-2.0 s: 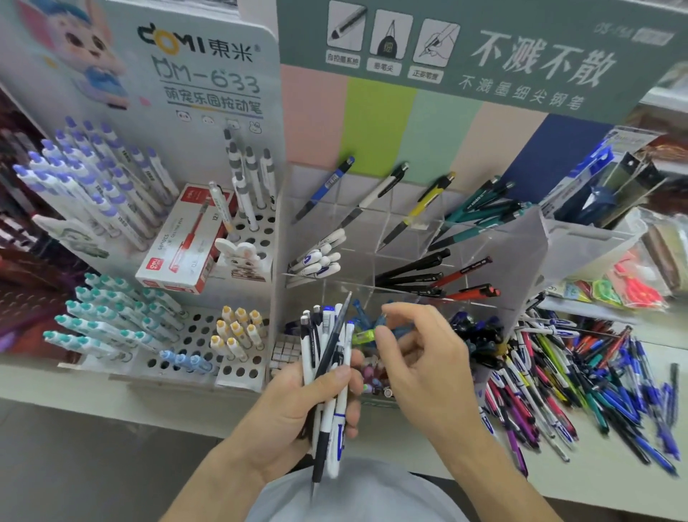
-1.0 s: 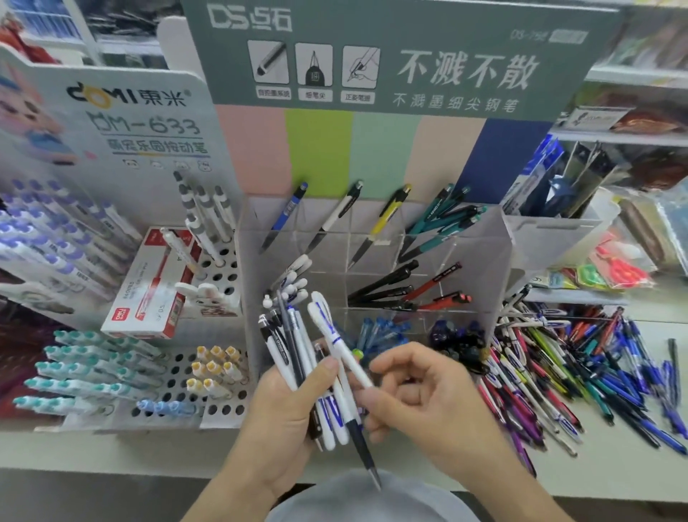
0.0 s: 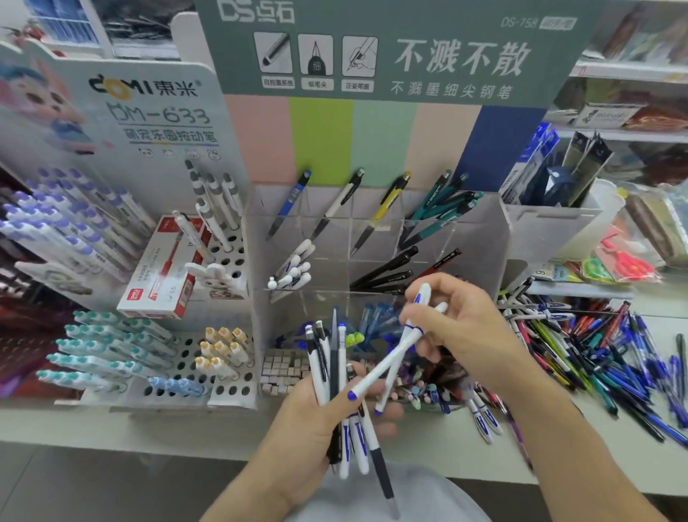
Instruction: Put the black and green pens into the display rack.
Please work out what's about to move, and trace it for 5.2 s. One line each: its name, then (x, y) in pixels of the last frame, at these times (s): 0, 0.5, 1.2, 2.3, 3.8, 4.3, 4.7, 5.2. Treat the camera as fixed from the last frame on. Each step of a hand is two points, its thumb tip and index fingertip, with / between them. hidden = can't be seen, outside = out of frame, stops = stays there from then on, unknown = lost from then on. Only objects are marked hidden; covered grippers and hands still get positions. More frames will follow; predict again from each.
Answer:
white pens with blue trim: (393, 350) (411, 356) (338, 340) (350, 336) (368, 334) (394, 343) (375, 343) (307, 243)
black-and-white click pens: (323, 377) (304, 369) (301, 353) (299, 350) (304, 369) (309, 364) (289, 354) (216, 357)
black pen: (334, 371) (307, 359) (301, 344) (306, 344) (316, 356) (331, 373) (304, 353) (237, 357)
left hand: (365, 386)/(371, 373) (320, 346)/(341, 345) (323, 328)/(351, 311) (329, 325)/(344, 319) (330, 329)/(345, 347) (321, 321)/(365, 350) (330, 323)/(332, 349) (239, 321)/(269, 333)
right hand: (403, 313)/(405, 303) (444, 340)/(447, 329) (358, 345)/(365, 337) (375, 357)/(361, 328) (401, 331)/(395, 331) (423, 333)/(419, 332) (398, 315)/(402, 327) (296, 226)/(313, 228)

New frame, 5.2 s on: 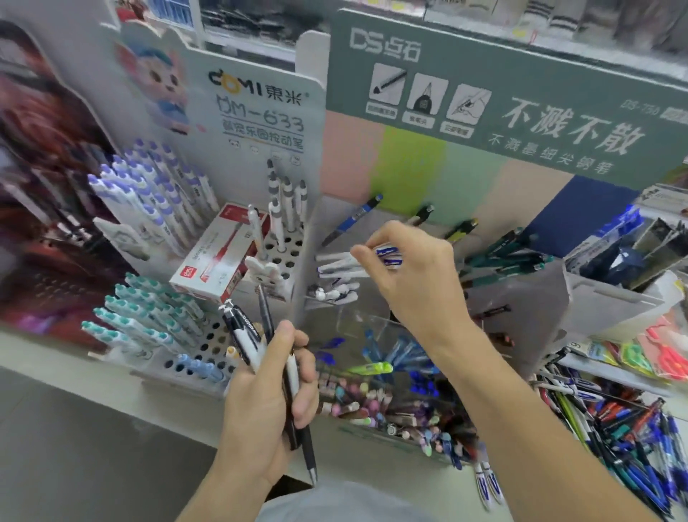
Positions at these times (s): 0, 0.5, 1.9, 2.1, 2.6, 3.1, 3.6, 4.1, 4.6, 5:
white pens with blue trim: (357, 262) (327, 266) stops
black-and-white click pens: (258, 355) (251, 336) (325, 341) (339, 344) (374, 362) (377, 379) (397, 375) (416, 355) (428, 340) (411, 335)
black pen: (277, 361) (259, 345) (345, 364) (362, 372) (372, 406) (365, 431) (369, 421) (356, 404) (351, 394) (326, 320)
left hand: (287, 326)/(310, 343) (283, 313)/(297, 337) (356, 340)/(380, 341) (371, 347)/(382, 346) (393, 341)/(419, 373) (416, 382)/(399, 407) (397, 362)/(406, 398) (391, 386)/(403, 389) (382, 340)/(388, 384) (343, 297)/(346, 320)
right hand: (358, 245)/(373, 251) (302, 305)/(344, 253) (365, 340)/(377, 322) (433, 312)/(441, 300) (388, 331)/(383, 302) (369, 354)/(370, 356) (404, 339)/(405, 338) (444, 329)/(445, 323) (469, 324)/(460, 319) (452, 325)/(442, 314)

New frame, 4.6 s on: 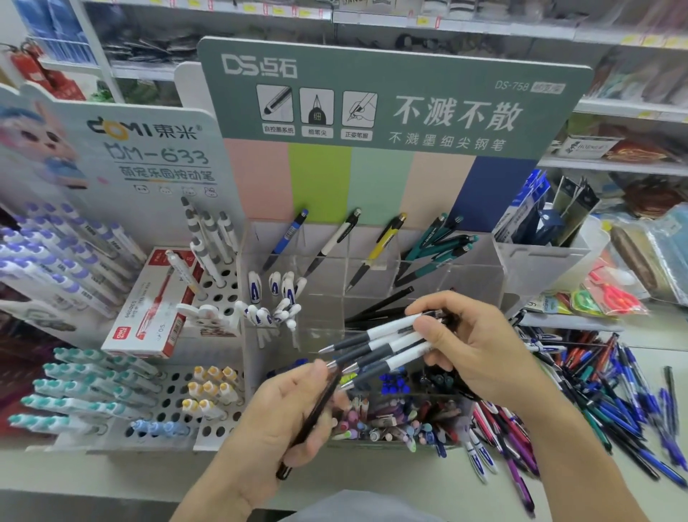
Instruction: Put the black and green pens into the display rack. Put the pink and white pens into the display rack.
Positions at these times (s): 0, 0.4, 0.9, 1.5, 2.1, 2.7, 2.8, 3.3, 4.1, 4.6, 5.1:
black-and-white click pens: (382, 344) (360, 346) (357, 342) (329, 241) (331, 242) (331, 242) (331, 242) (331, 242) (331, 242) hidden hidden
black pen: (312, 422) (273, 352) (270, 338) (287, 301) (331, 332) (414, 295) (408, 294) (387, 299) (384, 311) hidden hidden
purple and black pens: hidden hidden hidden hidden hidden hidden hidden hidden hidden (523, 455) (532, 438)
left hand: (333, 358)/(353, 397) (287, 323)/(295, 346) (312, 312)/(324, 335) (294, 304)/(328, 299) (348, 334)/(363, 319) (401, 291)/(409, 284) (390, 310)/(404, 294) (369, 336)/(387, 293) (459, 381)/(455, 381) (529, 465)/(498, 434) (492, 442)/(452, 426)
right hand: (416, 320)/(407, 317) (396, 327)/(385, 318) (386, 304)/(385, 318) (328, 215)/(340, 215) (346, 340)/(349, 311) (402, 305)/(400, 291) (396, 300)/(405, 284) (387, 330)/(394, 292) (510, 374)/(505, 361) (523, 489)/(543, 449) (535, 450)/(535, 440)

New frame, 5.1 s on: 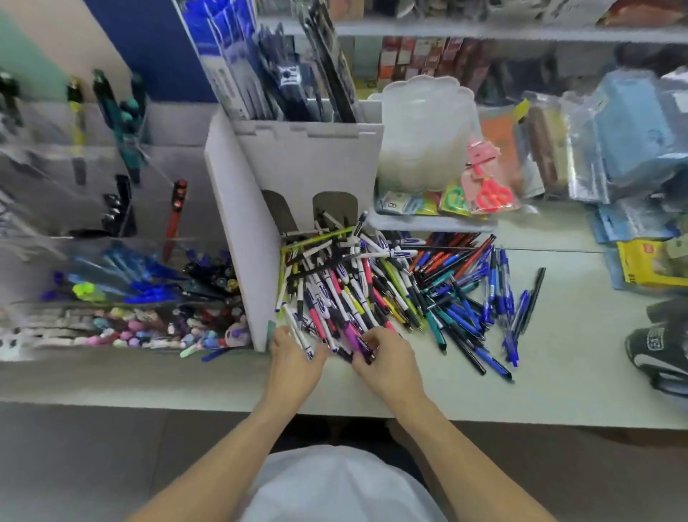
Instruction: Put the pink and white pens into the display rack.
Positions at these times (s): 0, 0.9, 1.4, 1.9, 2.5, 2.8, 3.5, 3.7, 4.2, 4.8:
white pens with blue trim: hidden (337, 339) (329, 341) (333, 346) (327, 326) (339, 326) (389, 321) (380, 329) (377, 302) (352, 303)
pink and black pens: hidden hidden hidden hidden (334, 328) (347, 331) (395, 341) (398, 350) (396, 329) (374, 328)
purple and black pens: (357, 342) (342, 329) (335, 342) (336, 344) (326, 326) (340, 333) (385, 338) (385, 351) (379, 338) (343, 344)
left hand: (319, 347)/(289, 333) (334, 314)/(331, 326) (343, 316)/(339, 331) (344, 313)/(354, 323) (348, 317)/(354, 325) (371, 329)/(374, 334) (418, 341)/(412, 343) (416, 335)/(414, 344) (401, 306)/(405, 315) (379, 310)/(382, 313)
right hand: (356, 353)/(360, 344) (337, 327)/(349, 331) (339, 326)/(341, 334) (334, 323)/(338, 330) (342, 299)/(345, 305) (352, 297)/(352, 286) (394, 267)/(392, 264) (382, 282)/(377, 285) (391, 283)/(392, 274) (380, 275)/(381, 260)

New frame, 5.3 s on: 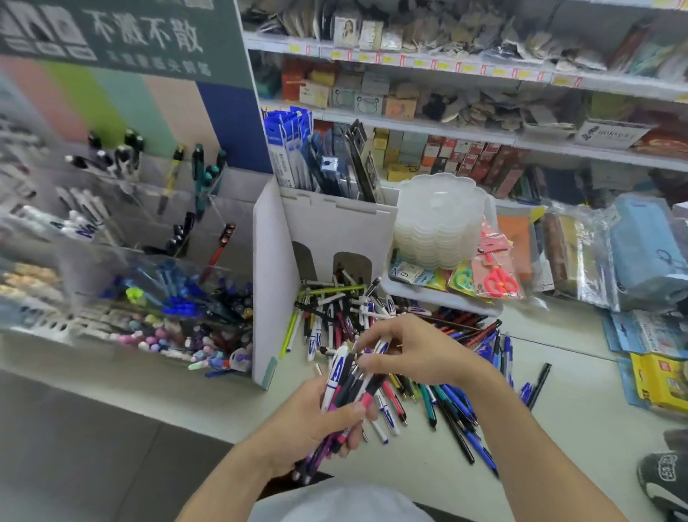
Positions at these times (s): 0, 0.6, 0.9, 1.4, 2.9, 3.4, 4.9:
white pens with blue trim: (342, 377) (380, 342) (341, 402) (243, 453) (111, 282) (55, 186) (73, 218)
pink and black pens: (360, 407) (311, 446) (289, 417) (214, 456) (36, 368) outside (61, 295)
purple and black pens: (328, 430) (301, 444) (278, 420) (202, 460) (12, 379) outside (15, 318)
left hand: (370, 402)/(369, 410) (317, 393)/(330, 397) (301, 374)/(314, 382) (231, 409)/(243, 426) (33, 326)/(56, 356) outside/(14, 267) (44, 274)/(88, 283)
right hand: (356, 357)/(354, 356) (403, 333)/(400, 328) (379, 435)/(369, 416) (232, 407)/(244, 410) (114, 243)/(120, 252) (39, 165)/(48, 161) (80, 266)/(72, 258)

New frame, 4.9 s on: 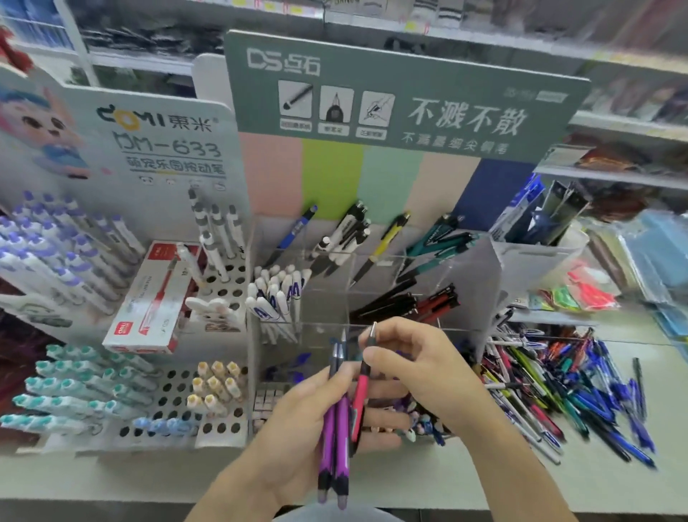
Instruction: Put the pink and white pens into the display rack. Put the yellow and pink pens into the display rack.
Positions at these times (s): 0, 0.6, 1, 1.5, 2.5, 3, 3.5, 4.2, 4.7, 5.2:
pink and black pens: (362, 387) (386, 371) (391, 321) (376, 348) (538, 232) (476, 256) stops
purple and black pens: (335, 425) (366, 413) (332, 383) (347, 364) (399, 373) (417, 362) (486, 361) (474, 311) (473, 324) (473, 324)
left hand: (357, 369)/(388, 369) (382, 353)/(395, 355) (354, 328)/(363, 345) (394, 328)/(396, 348) (409, 326)/(426, 343) (416, 309)/(434, 335) (514, 352)/(501, 346) (450, 308)/(457, 295) (556, 410)/(557, 409) (501, 430)/(481, 427)
right hand: (364, 351)/(358, 345) (390, 338)/(392, 326) (427, 318)/(442, 314) (408, 368)/(414, 364) (560, 219)/(574, 217) (500, 321)/(502, 319) (525, 365)/(508, 357) (470, 310)/(483, 293) (548, 391)/(555, 389) (515, 444)/(542, 413)

